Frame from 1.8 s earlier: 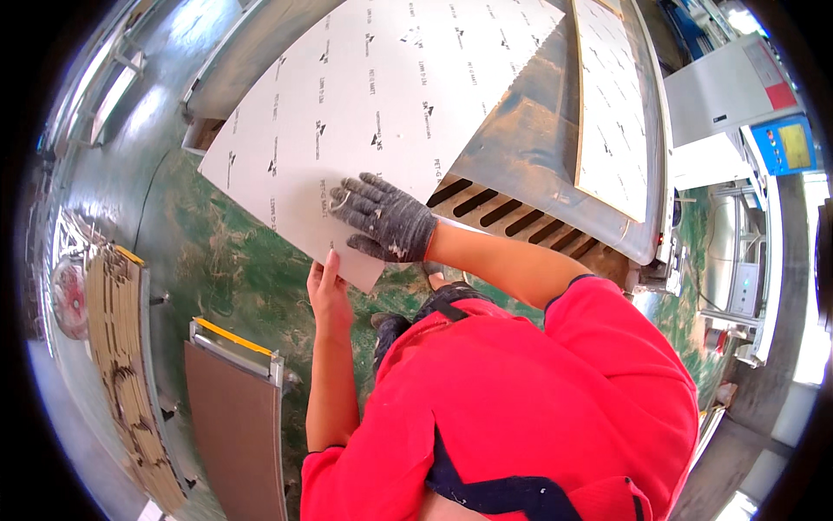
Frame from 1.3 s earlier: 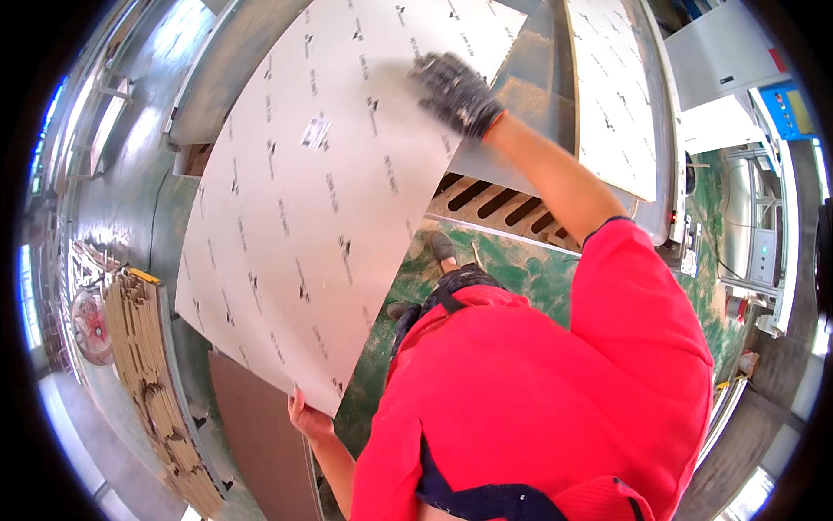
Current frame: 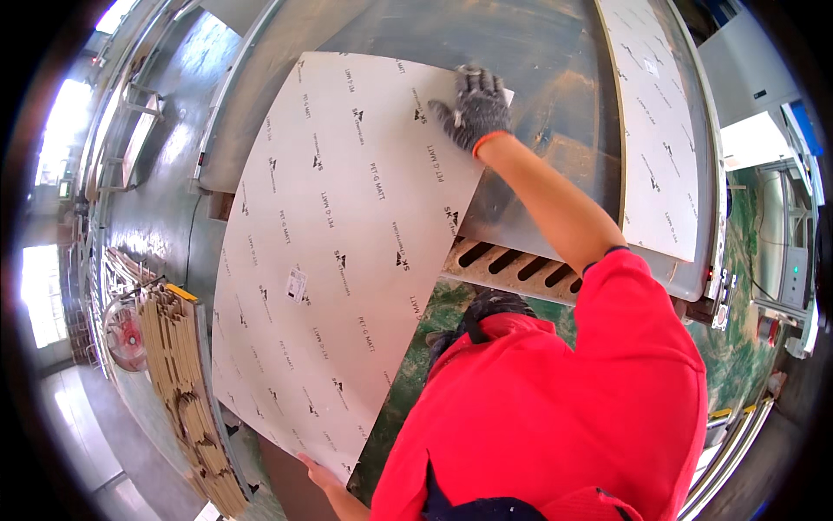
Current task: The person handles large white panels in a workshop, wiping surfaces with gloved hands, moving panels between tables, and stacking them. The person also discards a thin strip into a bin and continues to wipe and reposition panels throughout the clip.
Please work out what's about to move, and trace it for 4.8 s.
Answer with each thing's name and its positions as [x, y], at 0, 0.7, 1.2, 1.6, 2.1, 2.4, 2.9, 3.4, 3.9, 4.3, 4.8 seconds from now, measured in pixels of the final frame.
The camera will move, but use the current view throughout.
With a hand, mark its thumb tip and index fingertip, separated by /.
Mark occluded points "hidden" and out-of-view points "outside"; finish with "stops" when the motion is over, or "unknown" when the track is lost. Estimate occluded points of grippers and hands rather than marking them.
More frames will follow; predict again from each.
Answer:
large white panel with printed film: [332, 247] [314, 287] [349, 262] [345, 259] [338, 313] [318, 347] [286, 416] [284, 413] [283, 406] [285, 401] [288, 407]
left hand: [300, 454]/[317, 451] [297, 460]/[316, 452] [292, 454]/[307, 450] [287, 454]/[305, 450] [299, 462]/[316, 463] [300, 470]/[319, 473] [317, 479]/[337, 482] stops
right hand: [434, 102]/[463, 69] [432, 104]/[469, 78] [274, 88]/[291, 61] [250, 177]/[254, 160] [231, 233]/[227, 207] [223, 379]/[214, 356] [254, 443]/[249, 431] [253, 441]/[241, 425] [250, 434]/[238, 418] [243, 419]/[233, 396] [252, 437]/[240, 423]

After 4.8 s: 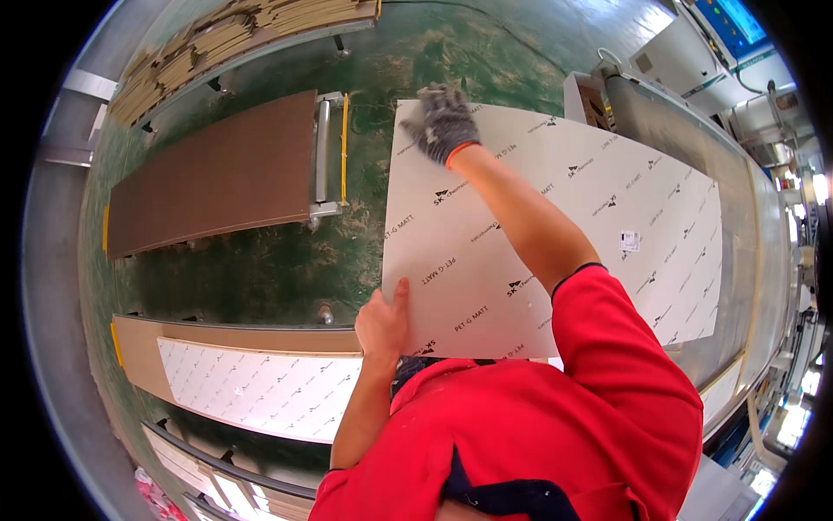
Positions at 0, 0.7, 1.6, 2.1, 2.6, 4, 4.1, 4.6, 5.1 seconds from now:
large white panel with printed film: [583, 228] [602, 222] [641, 209] [612, 267] [474, 462] outside outside outside outside
left hand: [404, 282]/[386, 300] [433, 268]/[412, 286] [435, 257]/[426, 276] [394, 367]/[411, 374] outside/[420, 519] outside outside outside outside
right hand: [401, 125]/[416, 99] [459, 194]/[456, 154] [736, 206]/[732, 209] [759, 163]/[745, 154] [723, 34]/[677, 17] [174, 507]/[159, 461] [168, 497]/[157, 454] [127, 457]/[122, 416] [101, 461]/[93, 411]

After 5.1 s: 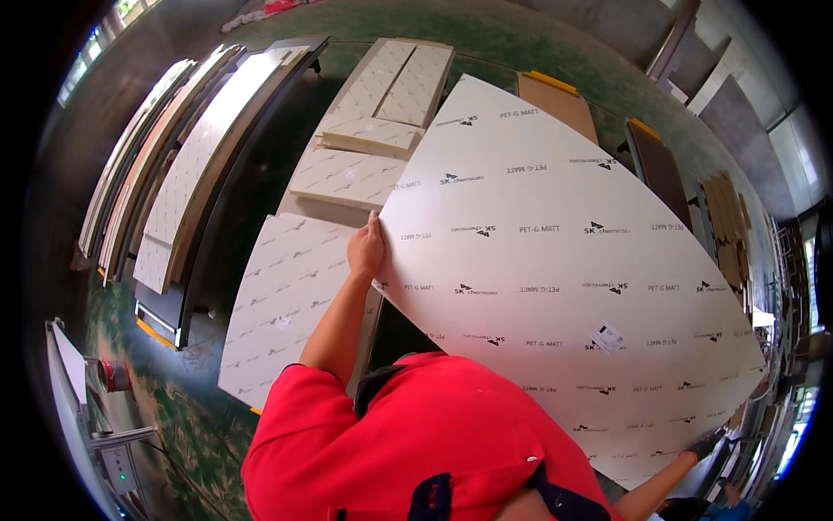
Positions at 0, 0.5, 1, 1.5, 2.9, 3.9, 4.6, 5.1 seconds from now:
large white panel with printed film: [573, 287] [579, 206] [557, 167] [558, 273] [624, 343] [631, 347] [633, 338] [631, 332]
left hand: [373, 214]/[378, 235] [414, 114]/[417, 137] [398, 89]/[401, 106] [396, 239]/[398, 248] [544, 404]/[534, 404] [570, 433]/[555, 432] [588, 428]/[564, 423] [601, 446]/[598, 436]
right hand: [730, 411]/[728, 403] [749, 276]/[744, 274] [703, 194]/[701, 198] [681, 362]/[680, 357] [754, 385]/[751, 379] [757, 395]/[754, 388] [735, 398]/[733, 397] [669, 450]/[668, 446]

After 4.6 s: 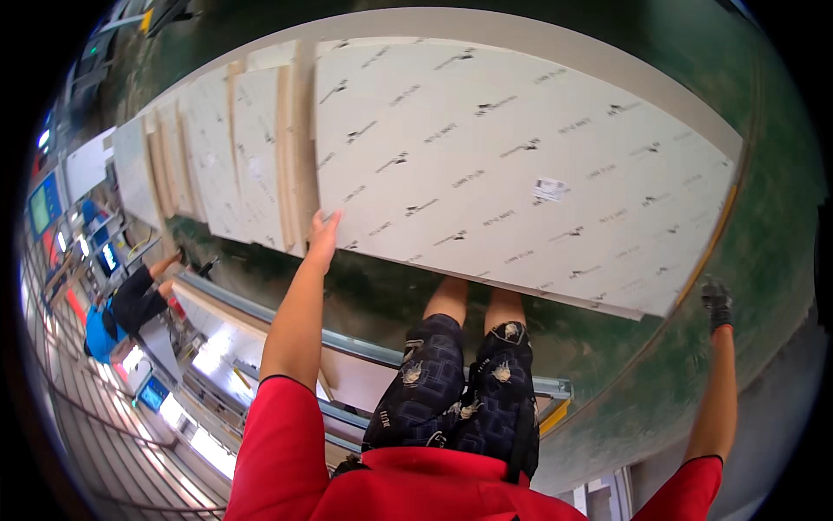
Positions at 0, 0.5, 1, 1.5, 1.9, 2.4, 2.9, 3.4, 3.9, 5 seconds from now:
left hand: [336, 213]/[322, 212] [380, 261]/[362, 236] [360, 457]/[365, 451] [355, 516]/[362, 508] [328, 481]/[337, 482] [248, 448]/[254, 445] [224, 429]/[229, 426] [164, 373]/[168, 371] [119, 328]/[122, 327] [83, 236]/[85, 236]
right hand: [709, 280]/[705, 278] [580, 348]/[579, 340] [543, 461]/[540, 466] [545, 499]/[550, 486] [341, 477]/[348, 473] [254, 434]/[259, 433] [139, 360]/[142, 356] [128, 304]/[132, 308] [118, 282]/[121, 279] [87, 225]/[88, 227]

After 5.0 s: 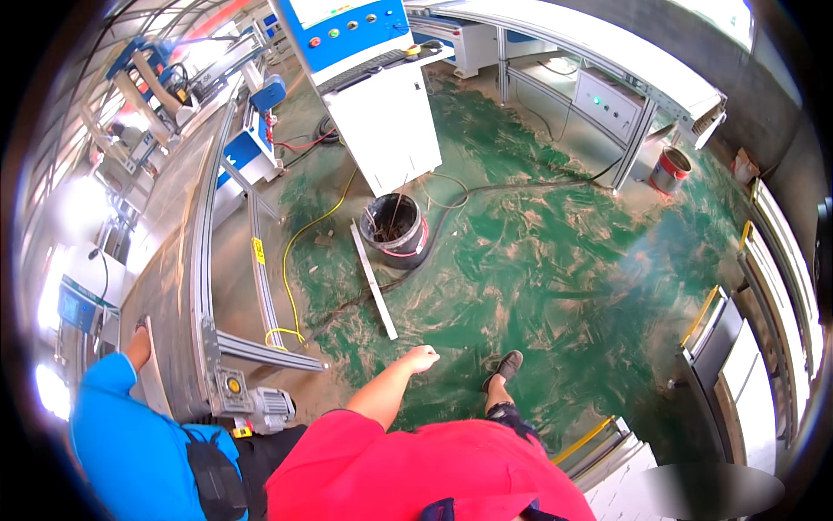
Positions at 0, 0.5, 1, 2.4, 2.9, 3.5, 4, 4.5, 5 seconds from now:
long white panel with printed film: hidden [596, 41] [596, 41] [596, 41] [596, 41] [659, 39] [642, 36] stops
left hand: [437, 355]/[432, 356] [490, 226]/[484, 235] [578, 109]/[577, 113] [692, 77]/[696, 80] [696, 77]/[697, 80] [687, 63]/[690, 64] [624, 33]/[625, 37] stops
right hand: [552, 461]/[548, 467] [632, 220]/[631, 223] [661, 198]/[662, 198] [704, 86]/[705, 86] [702, 81]/[703, 81] [694, 70]/[694, 71] [686, 69]/[686, 70] [691, 83]/[690, 85] [693, 80]/[692, 81]

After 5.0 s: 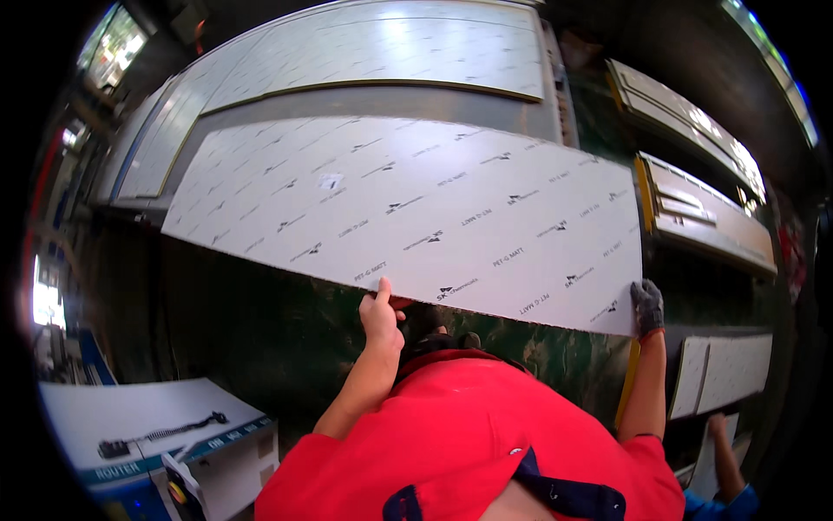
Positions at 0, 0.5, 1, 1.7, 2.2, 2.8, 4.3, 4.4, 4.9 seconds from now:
long white panel with printed film: [404, 208] [416, 204] [419, 208] [434, 224] [412, 212] [354, 208] [234, 193] [235, 188] [266, 186]
left hand: [381, 278]/[390, 285] [336, 248]/[327, 252] [283, 173]/[263, 157] [295, 165]/[276, 149] [291, 168]/[271, 152] [246, 191]/[239, 168] [166, 226]/[165, 214] [165, 227]/[164, 215] [154, 231]/[153, 226]
right hand: [634, 283]/[632, 286] [627, 214]/[640, 203] [559, 118]/[584, 115] [657, 160]/[672, 171] [553, 117]/[570, 112] [347, 116]/[367, 102] [170, 183]/[171, 176] [159, 206]/[160, 199] [156, 219]/[157, 206]

